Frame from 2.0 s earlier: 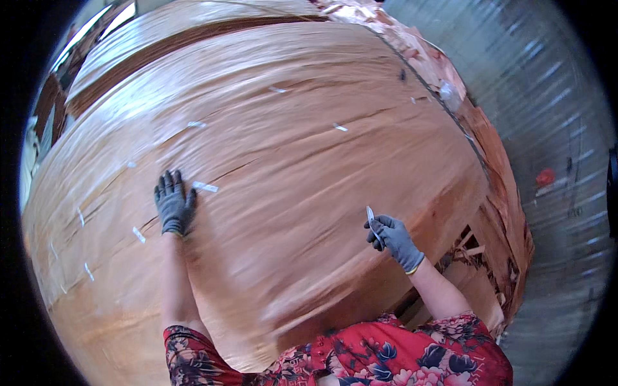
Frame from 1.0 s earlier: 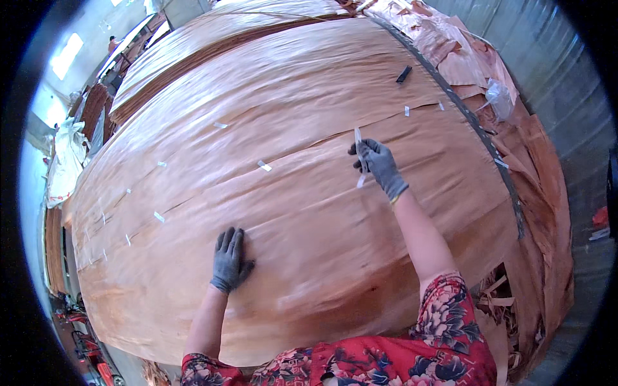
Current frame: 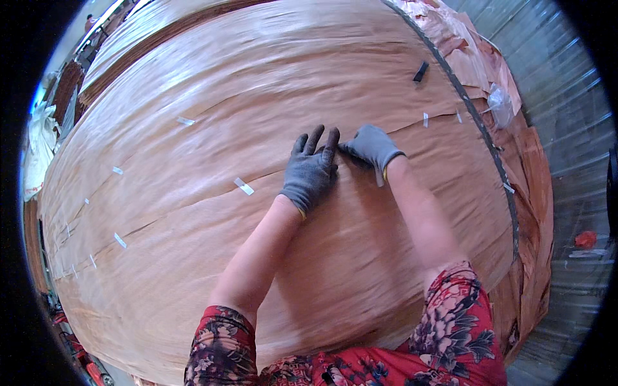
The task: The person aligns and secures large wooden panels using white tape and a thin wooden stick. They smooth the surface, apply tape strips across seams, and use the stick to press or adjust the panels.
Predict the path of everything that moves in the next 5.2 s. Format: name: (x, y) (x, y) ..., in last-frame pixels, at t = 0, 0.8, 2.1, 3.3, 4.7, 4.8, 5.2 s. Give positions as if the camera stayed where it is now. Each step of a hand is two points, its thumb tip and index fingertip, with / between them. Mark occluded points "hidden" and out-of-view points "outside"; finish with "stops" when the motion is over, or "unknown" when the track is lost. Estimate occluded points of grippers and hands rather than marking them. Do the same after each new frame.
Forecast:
white tape strip: (378, 174) (357, 189) hidden (504, 299) (481, 235) (482, 236) (487, 211)
left hand: (331, 167)/(334, 132) (357, 166)/(356, 152) (364, 361)/(365, 355) (469, 248)/(474, 228) (473, 243)/(472, 236) (472, 244)/(471, 237) (469, 221)/(468, 225)
right hand: (341, 145)/(358, 147) (358, 188)/(365, 201) (373, 363)/(371, 364) (507, 298)/(501, 302) (486, 231)/(483, 222) stops

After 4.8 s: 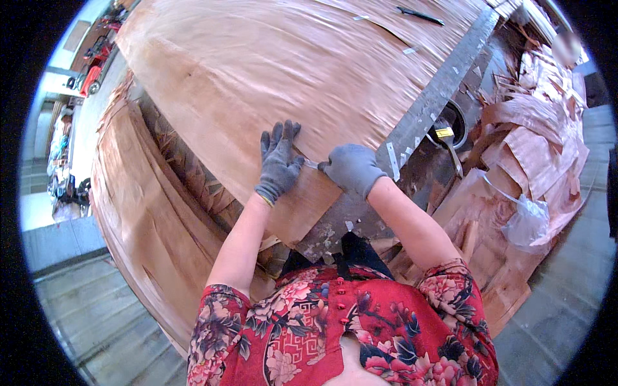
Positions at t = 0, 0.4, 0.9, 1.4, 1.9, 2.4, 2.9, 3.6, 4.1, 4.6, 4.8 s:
white tape strip: (313, 165) (354, 167) (400, 170) (437, 174) (506, 123) (484, 45) (459, 27) (423, 7) (430, 0) stops
black utility knife: (420, 15) (420, 15) (420, 15) (420, 15) (420, 15) (420, 15) (420, 15) (420, 15) (415, 14) (465, 7) (498, 13)
left hand: (298, 158)/(289, 121) (321, 136)/(299, 108) (325, 137)/(303, 112) (308, 143)/(287, 118) (322, 164)/(293, 149) (345, 163)/(307, 148) (421, 63)/(402, 51) (424, 69)/(401, 61) (424, 66)/(401, 61) (415, 68)/(395, 61) (410, 62)/(390, 61)
right hand: (323, 167)/(337, 166) (326, 170)/(334, 167) (331, 213)/(331, 211) (439, 179)/(436, 183) (506, 126)/(503, 132) (488, 52)/(487, 56) (445, 8)/(443, 11) (424, 7)/(427, 6) (416, 31)/(398, 16) (462, 21)/(457, 21) (492, 23)/(489, 23)

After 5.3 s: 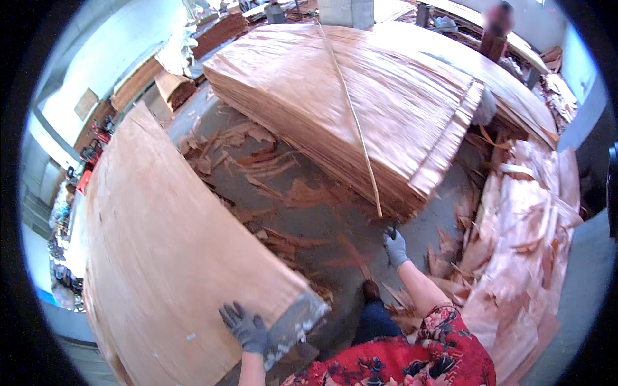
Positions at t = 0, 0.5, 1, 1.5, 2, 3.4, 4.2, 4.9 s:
black utility knife: (394, 231) (368, 182) (344, 194) (371, 212) (309, 319) (263, 344) (274, 350) (266, 346)
thin wooden stick: (353, 114) (353, 114) (335, 121) (343, 137) (225, 231) (185, 263) stops
large wood veneer sheet: (130, 236) (130, 236) (130, 236) (130, 236) (130, 236) (112, 306) (115, 303) (118, 294)
left hand: (257, 317)/(232, 303) (262, 325)/(236, 310) (264, 322)/(240, 308) (267, 313)/(244, 302) (257, 335)/(245, 328) outside outside outside
right hand: (385, 233)/(387, 229) (361, 190)/(359, 192) (339, 196)/(333, 204) (363, 220)/(364, 219) (316, 319)/(316, 318) (265, 333)/(268, 338) (273, 348)/(281, 328) (266, 346)/(280, 324)

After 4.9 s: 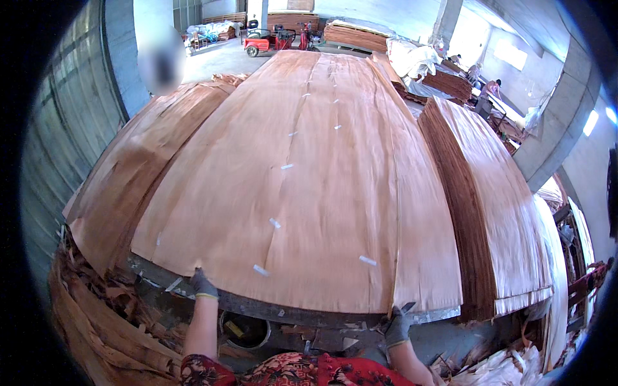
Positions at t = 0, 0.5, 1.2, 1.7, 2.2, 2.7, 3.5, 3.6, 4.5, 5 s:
black utility knife: (405, 309) (406, 321) (417, 315) (407, 266) (426, 314) (465, 306) (444, 321) (441, 321) (393, 323) (395, 319)
thin wooden stick: (398, 207) (395, 199) (403, 216) (396, 190) (408, 199) (446, 227) hidden hidden (396, 235) (398, 199)
large wood veneer sheet: (316, 150) (307, 155) (306, 158) (306, 163) (322, 156) (326, 181) (319, 186) (325, 187) (329, 185) (303, 152)
left hand: (195, 262)/(203, 261) (189, 284)/(198, 279) (187, 273)/(195, 270) (183, 298)/(188, 295) (183, 298)/(172, 298) (224, 305)/(201, 300) (203, 294)/(187, 288) (202, 288)/(191, 279) (185, 270)/(185, 269) (172, 264)/(179, 261)
right hand: (393, 309)/(412, 304) (395, 320)/(405, 314) (407, 317)/(403, 319) (399, 270)/(403, 263) (417, 315)/(414, 318) (456, 310)/(460, 307) (441, 318)/(435, 315) (437, 321)/(430, 320) (396, 320)/(378, 327) (394, 315)/(387, 322)

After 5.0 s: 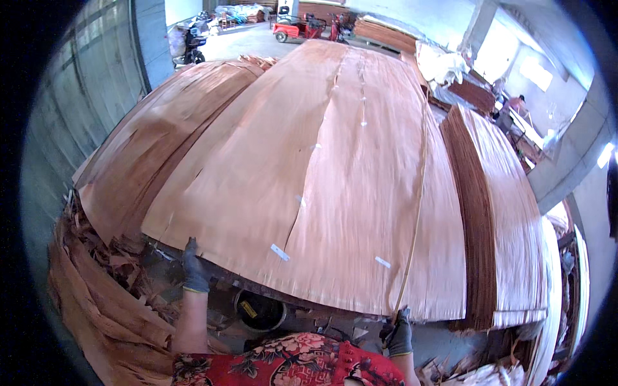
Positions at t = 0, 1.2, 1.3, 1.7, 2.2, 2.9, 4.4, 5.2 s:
black utility knife: (404, 315) (416, 317) (418, 312) (418, 310) (414, 311) (413, 312) (416, 315) (408, 314)
thin wooden stick: (421, 198) (430, 193) (431, 193) (433, 189) (435, 202) (429, 229) (430, 207) (425, 236)
large wood veneer sheet: (340, 140) (344, 146) (345, 146) (346, 144) (346, 148) (348, 160) (335, 173) (347, 164)
left hand: (192, 237)/(199, 234) (210, 253)/(216, 256) (212, 251)/(218, 257) (215, 248)/(219, 255) (209, 248)/(214, 252) (200, 248)/(206, 249) (202, 251)/(203, 248) (190, 247)/(193, 248)
right hand: (404, 310)/(396, 316) (408, 314)/(408, 310) (406, 310)/(409, 305) (410, 306)/(417, 304) (410, 306)/(410, 303) (407, 308)/(397, 310) (406, 311)/(401, 310) (403, 308)/(396, 312)

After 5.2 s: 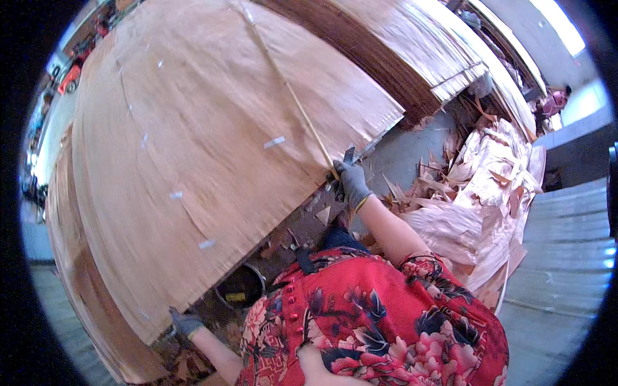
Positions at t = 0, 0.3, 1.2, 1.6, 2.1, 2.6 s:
black utility knife: (348, 159) (351, 156) (311, 137) (313, 134) (325, 129) (359, 125)
thin wooden stick: (288, 85) (280, 71) (241, 52) (275, 45) (280, 55) (283, 40)
large wood veneer sheet: (179, 106) (173, 97) (168, 95) stops
left hand: (169, 308)/(172, 304) (167, 305)/(172, 300) (238, 209)/(210, 201) (243, 214)/(219, 196) (251, 216)/(225, 201) (269, 204)/(242, 190)
right hand: (337, 159)/(335, 168) (336, 163)/(336, 168) (309, 144)/(309, 137) (309, 155)/(302, 142) (322, 129)/(312, 131) (353, 123)/(341, 128)

